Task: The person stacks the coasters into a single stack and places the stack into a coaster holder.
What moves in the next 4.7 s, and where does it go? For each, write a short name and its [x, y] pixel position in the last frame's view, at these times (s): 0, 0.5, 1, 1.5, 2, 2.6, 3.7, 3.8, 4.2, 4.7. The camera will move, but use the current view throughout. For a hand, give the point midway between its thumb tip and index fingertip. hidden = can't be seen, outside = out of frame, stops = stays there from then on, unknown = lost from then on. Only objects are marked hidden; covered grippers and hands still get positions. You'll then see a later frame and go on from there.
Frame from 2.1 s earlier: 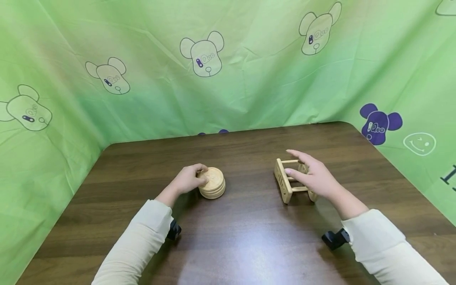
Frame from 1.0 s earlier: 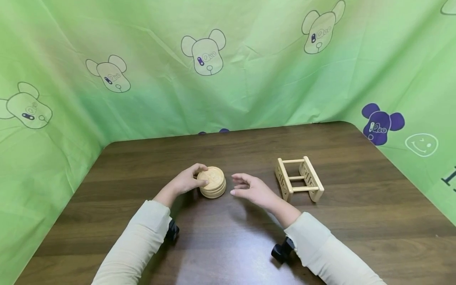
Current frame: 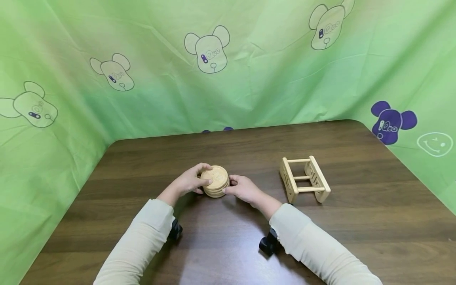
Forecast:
round wooden coaster: [214, 177] [213, 177] [212, 178] [213, 179] [214, 180] [228, 170] [272, 158] [276, 158] [291, 158] [303, 162]
stack of round wooden coasters: [216, 184] [215, 183] [215, 184] [217, 184] [220, 184] [235, 173] [281, 162] [286, 161] [301, 162] [313, 165]
left hand: [224, 176] [223, 176] [222, 176] [223, 177] [225, 177] [239, 168] [282, 155] [286, 155] [302, 155] [313, 158]
right hand: [238, 184] [237, 183] [237, 183] [236, 182] [237, 180] [252, 170] [297, 157] [302, 158] [318, 159] [329, 162]

